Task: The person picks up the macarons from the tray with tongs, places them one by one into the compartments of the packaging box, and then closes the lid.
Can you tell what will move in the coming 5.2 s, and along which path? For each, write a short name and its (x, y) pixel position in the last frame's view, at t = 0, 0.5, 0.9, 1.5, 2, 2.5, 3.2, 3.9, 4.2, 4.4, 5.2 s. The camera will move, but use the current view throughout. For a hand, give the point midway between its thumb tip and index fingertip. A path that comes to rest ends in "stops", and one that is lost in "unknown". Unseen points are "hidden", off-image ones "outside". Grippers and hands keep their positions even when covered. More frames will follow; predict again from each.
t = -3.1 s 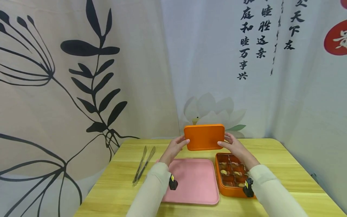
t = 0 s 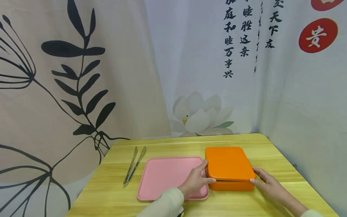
left hand: (208, 170) (208, 172) (208, 168) (209, 169) (206, 157) (207, 155) (204, 150) (204, 150) (204, 150) (203, 153) (209, 173)
right hand: (248, 172) (247, 173) (248, 172) (248, 172) (240, 157) (238, 153) (236, 149) (236, 149) (236, 150) (237, 151) (242, 174)

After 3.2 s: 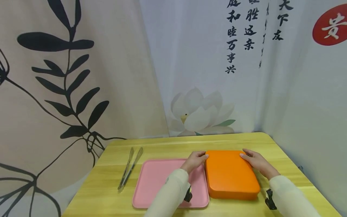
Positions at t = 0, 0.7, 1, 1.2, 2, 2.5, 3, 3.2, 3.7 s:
left hand: (204, 152) (204, 152) (204, 152) (203, 156) (210, 178) (210, 179) (211, 180) (209, 176) (208, 173)
right hand: (238, 151) (238, 151) (238, 152) (240, 153) (245, 179) (244, 179) (244, 179) (246, 178) (247, 173)

